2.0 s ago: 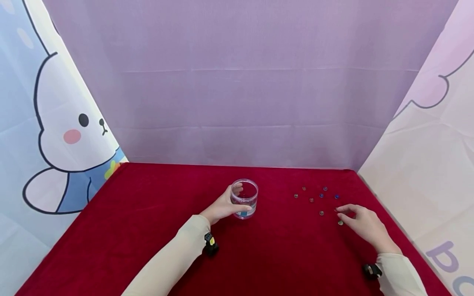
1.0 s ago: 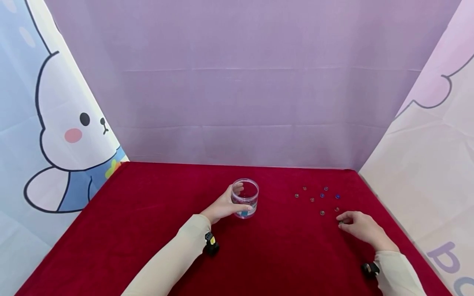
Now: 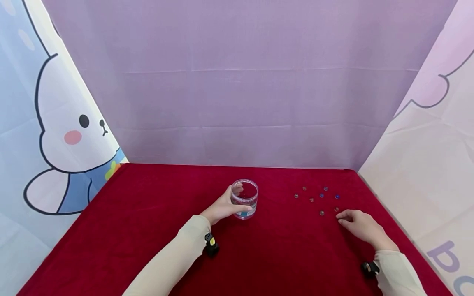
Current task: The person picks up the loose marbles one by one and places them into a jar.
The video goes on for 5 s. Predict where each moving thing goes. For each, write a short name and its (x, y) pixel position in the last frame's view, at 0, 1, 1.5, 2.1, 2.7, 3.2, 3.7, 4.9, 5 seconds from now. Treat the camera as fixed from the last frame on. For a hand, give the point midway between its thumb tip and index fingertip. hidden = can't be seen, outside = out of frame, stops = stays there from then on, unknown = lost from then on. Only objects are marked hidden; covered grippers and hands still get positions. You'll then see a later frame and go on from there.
clear greenish glass marble: (340, 220) (330, 207) (324, 203) (313, 198) (296, 194) (287, 192) (277, 189) (255, 187) (254, 187)
right hand: (338, 220) (329, 210) (323, 206) (311, 199) (295, 196) (284, 194) (275, 191) (252, 189) (251, 189)

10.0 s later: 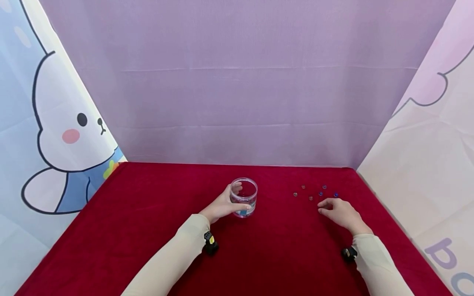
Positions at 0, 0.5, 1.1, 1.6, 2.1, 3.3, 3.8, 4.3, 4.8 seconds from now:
clear grayish glass marble: hidden (321, 210) (321, 209) (319, 204) (315, 200) (299, 193) (288, 189) (275, 187) (264, 186)
right hand: (318, 210) (319, 212) (319, 210) (317, 206) (313, 202) (297, 195) (286, 192) (272, 189) (261, 188)

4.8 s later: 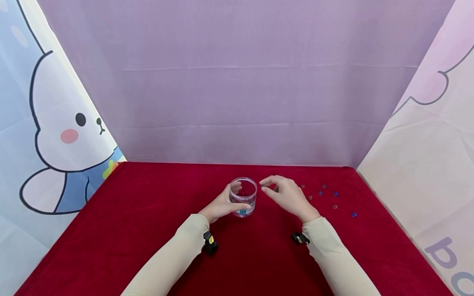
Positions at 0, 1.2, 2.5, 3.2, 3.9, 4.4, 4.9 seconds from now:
clear grayish glass marble: (263, 186) (246, 190) hidden hidden hidden hidden hidden
right hand: (260, 188) (243, 192) (255, 193) (272, 196) (292, 198) (313, 202) (330, 206)

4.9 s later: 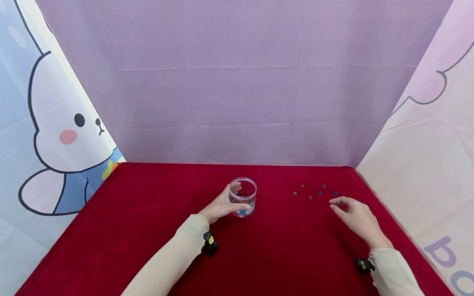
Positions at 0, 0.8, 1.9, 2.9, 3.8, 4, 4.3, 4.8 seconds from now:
blue glass marble: (353, 214) (353, 214) hidden (353, 215) (353, 216) (354, 215) (351, 213) (346, 207)
right hand: (330, 206) (351, 206) (351, 213) (350, 216) (351, 217) (351, 216) (349, 214) (343, 208)

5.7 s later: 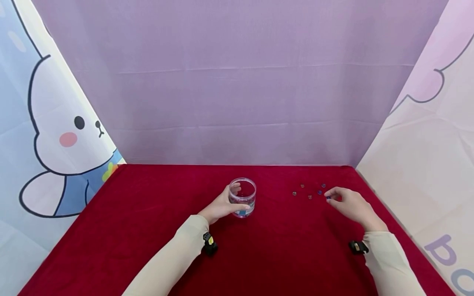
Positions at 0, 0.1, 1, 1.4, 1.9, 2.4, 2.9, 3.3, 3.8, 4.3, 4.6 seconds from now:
blue glass marble: (329, 197) (326, 197) (299, 190) (287, 187) (274, 185) (259, 186) (251, 188) hidden hidden hidden hidden
right hand: (326, 200) (322, 199) (297, 192) (285, 189) (270, 188) (256, 188) (248, 190) (249, 189) (254, 190) (262, 191) (270, 193)

